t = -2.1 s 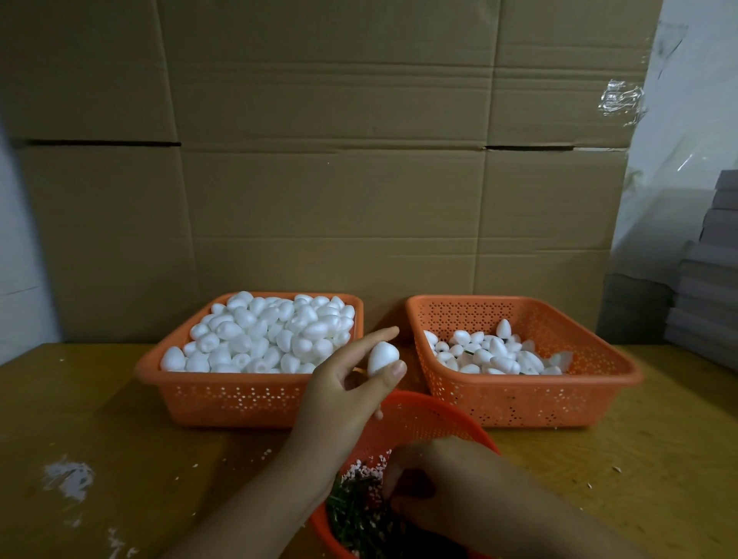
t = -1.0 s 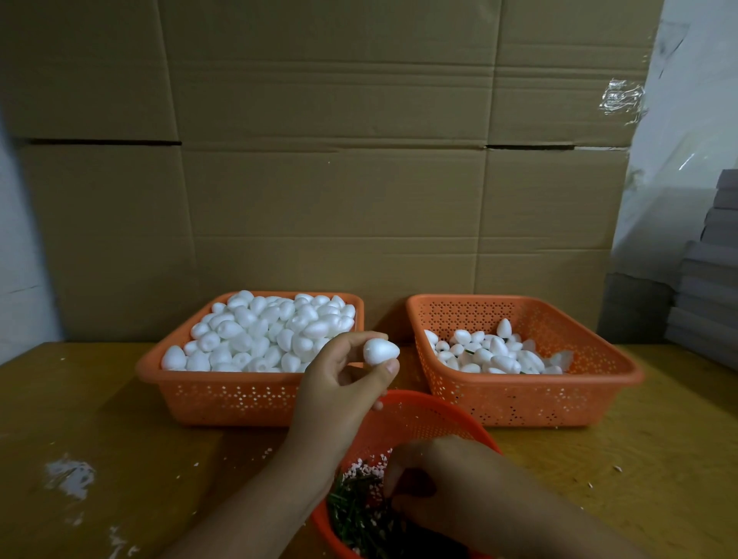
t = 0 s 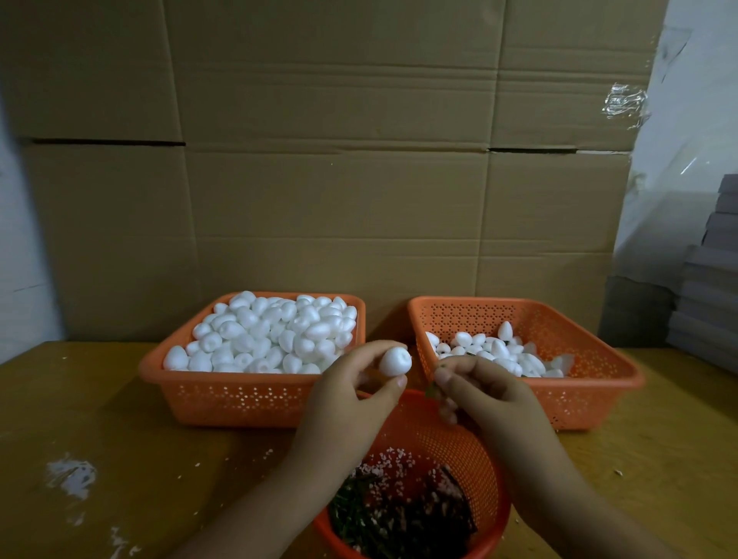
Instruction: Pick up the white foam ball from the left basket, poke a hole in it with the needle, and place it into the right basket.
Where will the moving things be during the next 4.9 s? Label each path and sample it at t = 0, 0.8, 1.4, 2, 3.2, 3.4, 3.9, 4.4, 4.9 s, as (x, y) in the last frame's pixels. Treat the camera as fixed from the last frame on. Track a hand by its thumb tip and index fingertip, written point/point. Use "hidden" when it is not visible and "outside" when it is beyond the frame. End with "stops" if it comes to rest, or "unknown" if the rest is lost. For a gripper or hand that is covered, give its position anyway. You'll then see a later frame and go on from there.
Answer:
white egg-shaped foam ball: (395, 361) (410, 377) (415, 386) (419, 374) (417, 381) (418, 380) (428, 386) (424, 393) (410, 380)
thin green needle-like stem: (434, 376) (431, 372) (431, 378) (441, 378) (440, 379) (440, 379) (448, 389) (446, 389) (409, 372)
left hand: (405, 375)/(413, 347) (419, 392)/(427, 352) (422, 399)/(433, 361) (427, 401)/(427, 356) (431, 403)/(428, 372) (430, 399)/(429, 371) (438, 415)/(432, 362) (437, 412)/(434, 381) (422, 398)/(420, 370)
right hand: (436, 376)/(427, 377) (442, 374)/(435, 373) (434, 378)/(426, 381) (446, 365)/(440, 407) (443, 368)/(436, 398) (443, 377)/(433, 388) (449, 367)/(442, 402) (454, 365)/(449, 412) (443, 377)/(430, 385)

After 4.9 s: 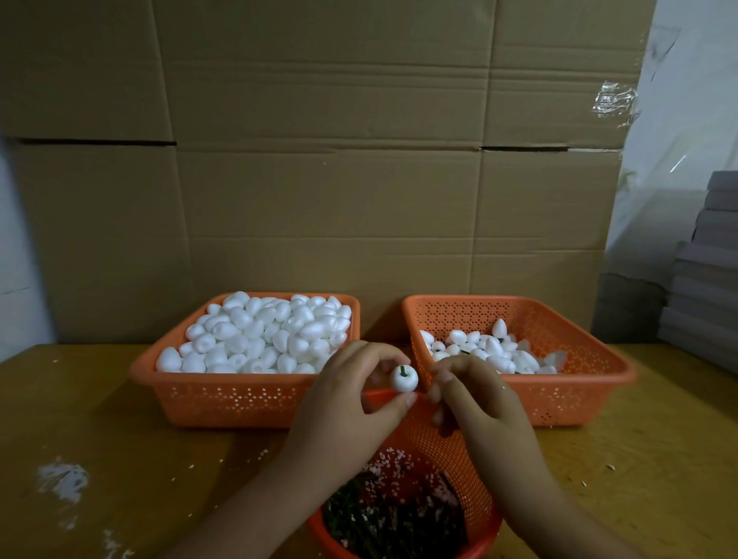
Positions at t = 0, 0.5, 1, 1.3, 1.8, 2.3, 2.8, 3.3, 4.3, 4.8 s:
white egg-shaped foam ball: (404, 378) (405, 369) (397, 366) (406, 374) (403, 365) (398, 385) (389, 371) (396, 373) (406, 373) (500, 334)
thin green needle-like stem: (402, 370) (412, 368) (422, 366) (411, 366) (389, 363) (402, 366) (415, 370) (382, 374) hidden hidden
left hand: (416, 396)/(413, 368) (409, 386)/(401, 362) (405, 382)/(408, 357) (418, 386)/(416, 362) (407, 382)/(409, 356) (417, 395)/(417, 375) (408, 386)/(413, 363) (408, 386)/(410, 362) (422, 386)/(417, 362) (319, 343)/(325, 336)
right hand: (436, 375)/(423, 384) (431, 384)/(412, 376) (431, 386)/(424, 372) (425, 389)/(405, 364) (422, 396)/(410, 378) (414, 409)/(390, 365) (418, 404)/(404, 376) (420, 405)/(410, 370) (422, 390)/(416, 357) (490, 348)/(497, 327)

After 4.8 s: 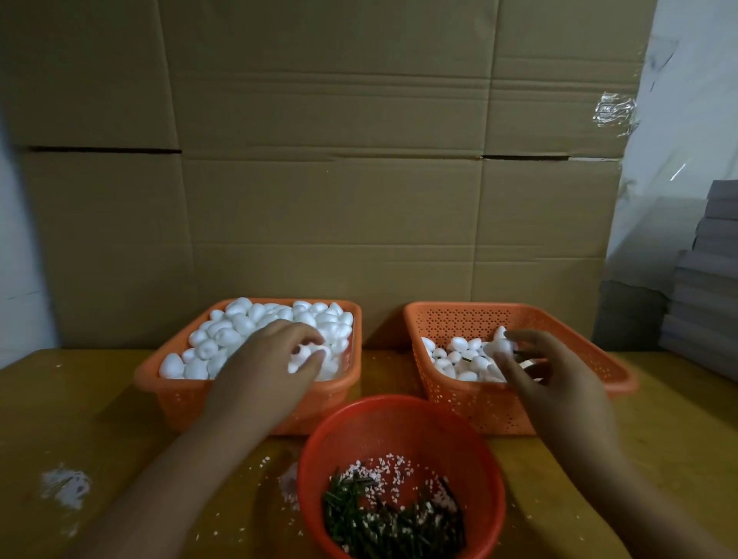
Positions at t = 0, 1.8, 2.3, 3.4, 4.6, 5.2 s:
left hand: (322, 350)/(327, 343) (266, 353)/(270, 333) (340, 321)/(343, 351) (400, 398)/(407, 377) (407, 391)/(400, 374) (400, 374)/(409, 386)
right hand: (491, 356)/(498, 335) (374, 525)/(352, 488) (373, 521)/(348, 485) (378, 514)/(356, 494) (391, 516)/(374, 498) (387, 507)/(370, 501)

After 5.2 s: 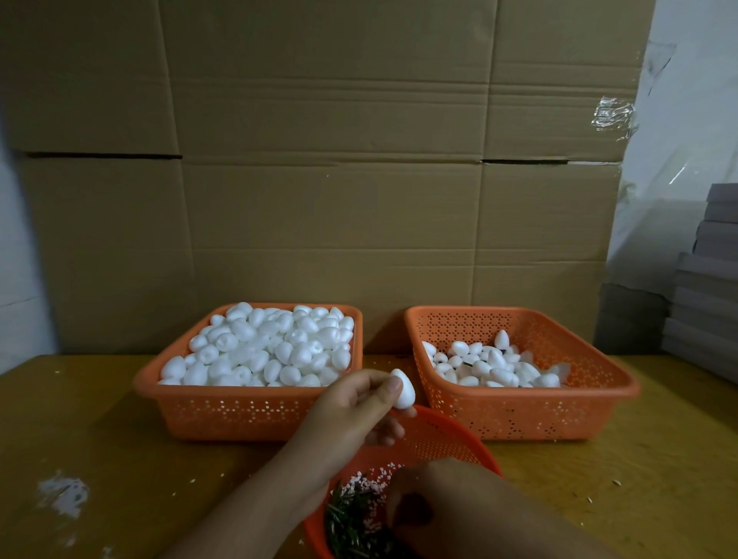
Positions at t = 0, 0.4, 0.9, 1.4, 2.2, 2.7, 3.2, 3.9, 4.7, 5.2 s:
white egg-shaped foam ball: (401, 388) (398, 396) (390, 391) (386, 392) (377, 395) (383, 386) (389, 379) (384, 377) (377, 381) (384, 379)
left hand: (401, 379)/(410, 392) (405, 398)/(399, 385) (386, 396)/(412, 377) (399, 412)/(387, 386) (371, 413)/(407, 394) (399, 394)/(405, 355) (402, 392)/(408, 359) (400, 384)/(402, 366) (397, 392)/(409, 354) (384, 377)/(404, 350)
right hand: (388, 515)/(371, 508) (388, 517)/(369, 507) (387, 512)/(369, 503) (390, 514)/(387, 509) (385, 521)/(359, 499) (384, 522)/(357, 502) (386, 517)/(367, 506) (384, 518)/(363, 498) (384, 523)/(364, 511) (381, 518)/(357, 500)

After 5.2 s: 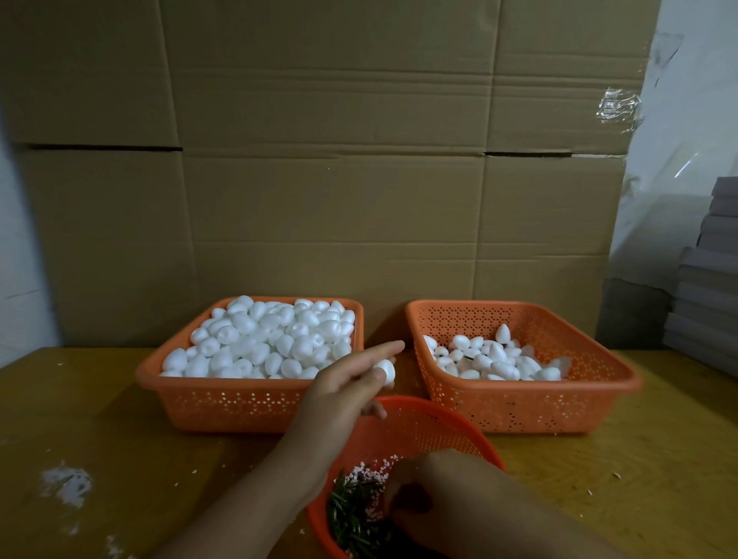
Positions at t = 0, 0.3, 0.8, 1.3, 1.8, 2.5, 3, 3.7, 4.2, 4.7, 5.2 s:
white egg-shaped foam ball: (385, 371) (383, 374) (376, 370) (374, 370) (386, 367) (375, 362) (398, 380) (414, 398) (408, 390) stops
thin green needle-like stem: hidden hidden hidden hidden hidden hidden (418, 377) hidden hidden (427, 391) (430, 389)
left hand: (385, 370)/(406, 342) (403, 382)/(397, 357) (394, 380)/(398, 363) (395, 376)/(403, 353) (392, 369)/(386, 342) (388, 371)/(384, 354) (406, 391)/(419, 359) (413, 407)/(437, 369) (417, 402)/(427, 378) (420, 409)/(417, 383) (420, 413)/(415, 371)
right hand: (382, 508)/(358, 491) (380, 506)/(356, 493) (382, 508)/(360, 499) (382, 511)/(359, 497) (383, 507)/(358, 493) (381, 474)/(365, 466) (434, 380)/(422, 373) (424, 393)/(428, 382) (425, 387)/(423, 390) (429, 393)/(425, 394) (433, 384)/(429, 403)

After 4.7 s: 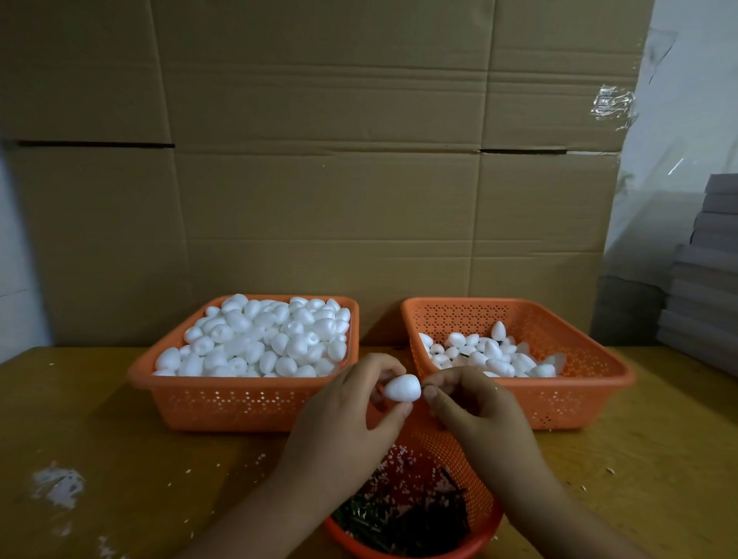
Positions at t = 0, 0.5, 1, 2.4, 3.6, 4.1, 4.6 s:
thin green needle-like stem: (422, 388) (425, 386) (426, 390) (395, 384) (406, 378) (390, 378) hidden
left hand: (415, 406)/(411, 381) (415, 411)/(410, 369) (417, 407)/(415, 382) (417, 402)/(410, 380) (408, 393)/(404, 377) (403, 394)/(402, 371) (409, 397)/(403, 378)
right hand: (424, 391)/(420, 392) (428, 381)/(423, 400) (431, 381)/(423, 397) (419, 390)/(401, 376) (419, 398)/(403, 382) (417, 405)/(409, 395) (410, 410)/(393, 364)

